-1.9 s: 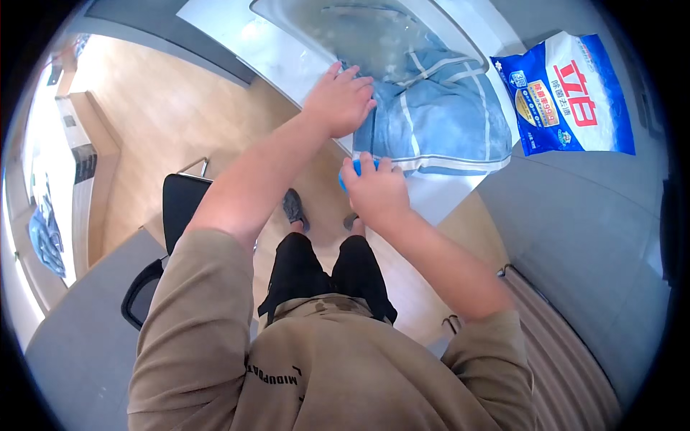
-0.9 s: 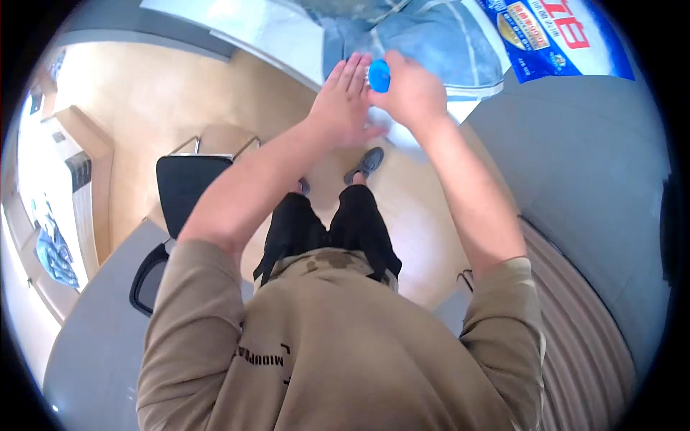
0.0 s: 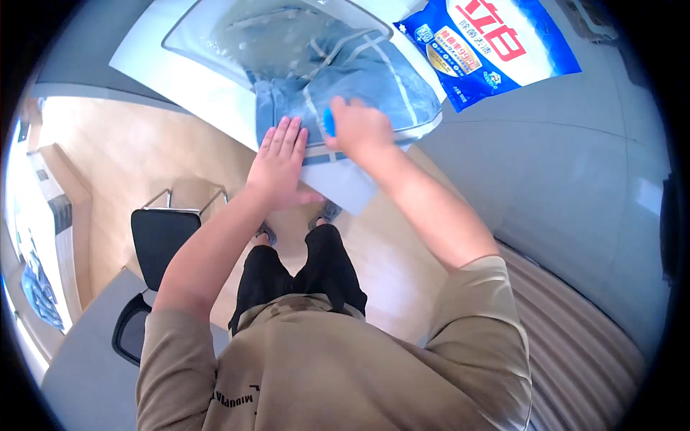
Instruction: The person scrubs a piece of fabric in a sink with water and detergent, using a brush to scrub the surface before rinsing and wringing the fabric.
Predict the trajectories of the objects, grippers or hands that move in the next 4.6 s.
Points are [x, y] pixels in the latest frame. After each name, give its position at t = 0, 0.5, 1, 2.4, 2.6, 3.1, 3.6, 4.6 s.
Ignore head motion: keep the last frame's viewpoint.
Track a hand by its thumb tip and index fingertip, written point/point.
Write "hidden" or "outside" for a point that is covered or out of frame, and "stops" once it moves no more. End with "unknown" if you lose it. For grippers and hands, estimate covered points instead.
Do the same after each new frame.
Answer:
blue fabric with white stripes: [340, 86] [346, 91] [338, 86] [328, 119] [326, 115] [322, 116] [321, 109] [289, 43]
blue scrub brush: [330, 122] [388, 123] [415, 125] [385, 123] [389, 107] [432, 82] stops
left hand: [317, 192]/[302, 126] [370, 161]/[360, 127] [354, 137]/[353, 131] [371, 177]/[337, 122] [370, 177]/[336, 122] [367, 173]/[337, 129] [363, 186]/[343, 147] [301, 87]/[289, 39]
right hand: [337, 142]/[349, 111] [386, 128]/[401, 120] [414, 121]/[424, 116] [390, 136]/[379, 104] [398, 124]/[394, 93] [400, 129]/[407, 102] [391, 121]/[396, 118] [333, 62]/[293, 30]

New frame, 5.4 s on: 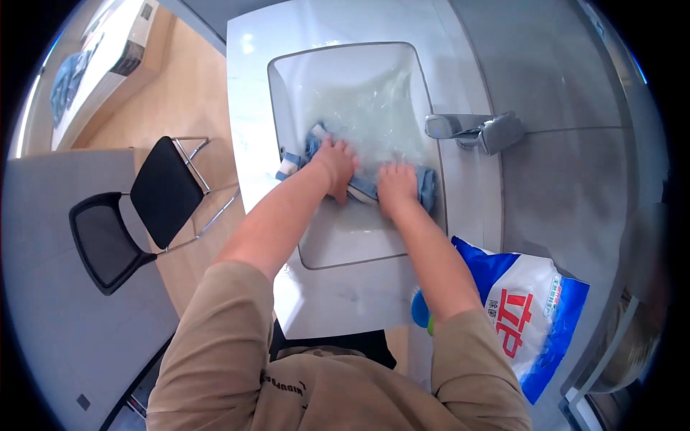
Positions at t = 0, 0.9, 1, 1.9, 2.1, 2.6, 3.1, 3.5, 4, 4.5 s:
blue fabric with white stripes: [364, 183] [366, 165] [370, 164] [379, 167] [387, 199] [377, 192] [375, 186] [364, 186] [376, 208] [386, 186]
left hand: [341, 202]/[352, 161] [337, 178]/[340, 145] [352, 204]/[354, 150] [373, 194]/[383, 159] [365, 179]/[372, 158] [368, 178]/[392, 170] [352, 193]/[363, 136] [381, 170]/[380, 153] [368, 182]/[382, 157] [397, 175]/[382, 149]
right hand: [386, 189]/[386, 169] [361, 174]/[381, 138] [369, 166]/[390, 128] [399, 197]/[413, 130] [438, 171]/[397, 165] [364, 228]/[368, 183] [374, 234]/[396, 181] [375, 239]/[380, 199] [406, 249]/[375, 206] [377, 227]/[388, 204]

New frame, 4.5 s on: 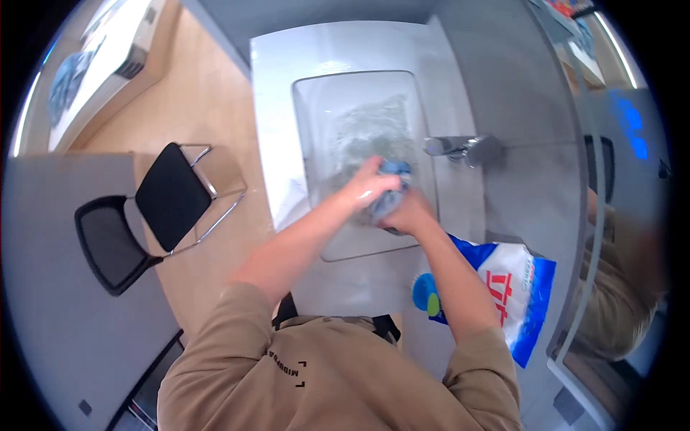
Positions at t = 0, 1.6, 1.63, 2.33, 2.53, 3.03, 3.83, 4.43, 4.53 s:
blue fabric with white stripes: [388, 192] [388, 221] [388, 224] [378, 204] [386, 209] [392, 203] [381, 219] [390, 213] [390, 209]
left hand: [398, 183]/[384, 161] [389, 204]/[397, 188] [392, 211]/[400, 194] [394, 187]/[384, 173] [382, 190]/[388, 165] [402, 210]/[401, 190] [358, 202]/[375, 174] [398, 207]/[397, 194] [398, 200]/[395, 189]
right hand: [381, 225]/[390, 207] [407, 237]/[382, 217] [399, 239]/[380, 218] [367, 235]/[403, 192] [407, 237]/[415, 199] [362, 234]/[377, 206] [402, 248]/[397, 214] [354, 235]/[369, 206] [354, 228]/[369, 202]

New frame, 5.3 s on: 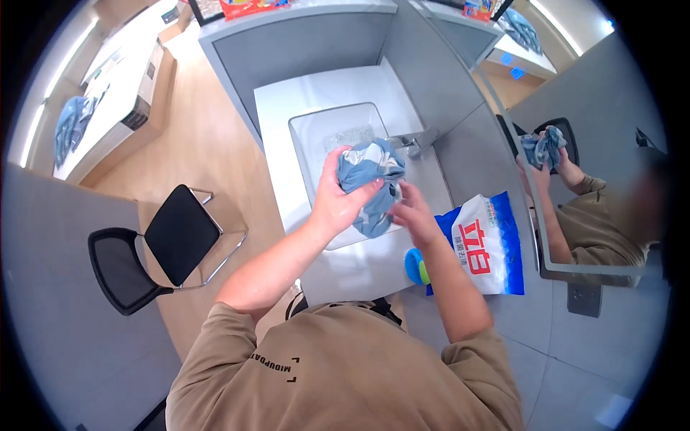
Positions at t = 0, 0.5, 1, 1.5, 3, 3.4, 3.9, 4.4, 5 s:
blue fabric with white stripes: [373, 181] [378, 145] [361, 77] [344, 99] [439, 89] [464, 106] [402, 140] [289, 67] [281, 126]
left hand: [378, 185]/[356, 151] [379, 139]/[375, 113] [356, 8]/outside outside/[359, 7] [307, 119]/[317, 125] [310, 91]/[311, 91] [355, 126]/[384, 86] [68, 74]/[73, 44] unknown
right hand: [386, 210]/[386, 184] [408, 143]/[397, 131] [452, 30]/[429, 23] [420, 33]/[416, 54] unknown

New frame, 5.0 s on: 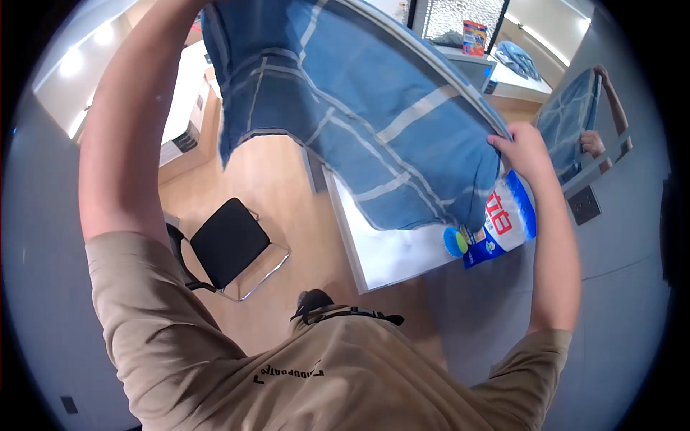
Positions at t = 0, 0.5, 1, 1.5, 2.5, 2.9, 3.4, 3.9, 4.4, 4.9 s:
blue fabric with white stripes: [361, 113] [384, 153] [399, 183] [366, 201] [378, 211] stops
blue scrub brush: [455, 241] [455, 241] [455, 241] [455, 241] [455, 241] [455, 241] [466, 252] [446, 268] [402, 279] [380, 273]
blue and white detergent bag: [499, 219] [499, 219] [499, 219] [499, 219] [499, 219] [499, 219] [499, 219] [499, 219] [499, 219] [475, 211]

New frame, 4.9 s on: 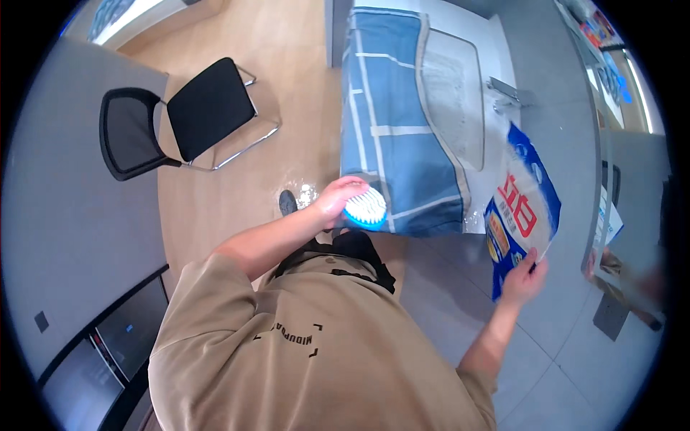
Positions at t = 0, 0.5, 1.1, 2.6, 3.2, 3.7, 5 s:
blue scrub brush: [365, 208] [380, 242] [396, 268] [365, 222] [307, 178] [226, 184] [292, 173]
blue and white detergent bag: [520, 210] [482, 188] [484, 196] [515, 202] [525, 211] stops
left hand: [367, 187]/[371, 184] [410, 221]/[410, 202] [443, 253]/[454, 229] [417, 244]/[429, 193] [347, 190]/[359, 178] [300, 201]/[312, 186] [330, 216]/[348, 196]
right hand: [534, 254]/[534, 249] [531, 191]/[535, 205] [523, 183]/[524, 188] [550, 242]/[546, 235] [490, 268]/[503, 273] [348, 124]/[349, 111] [572, 166]/[570, 162]

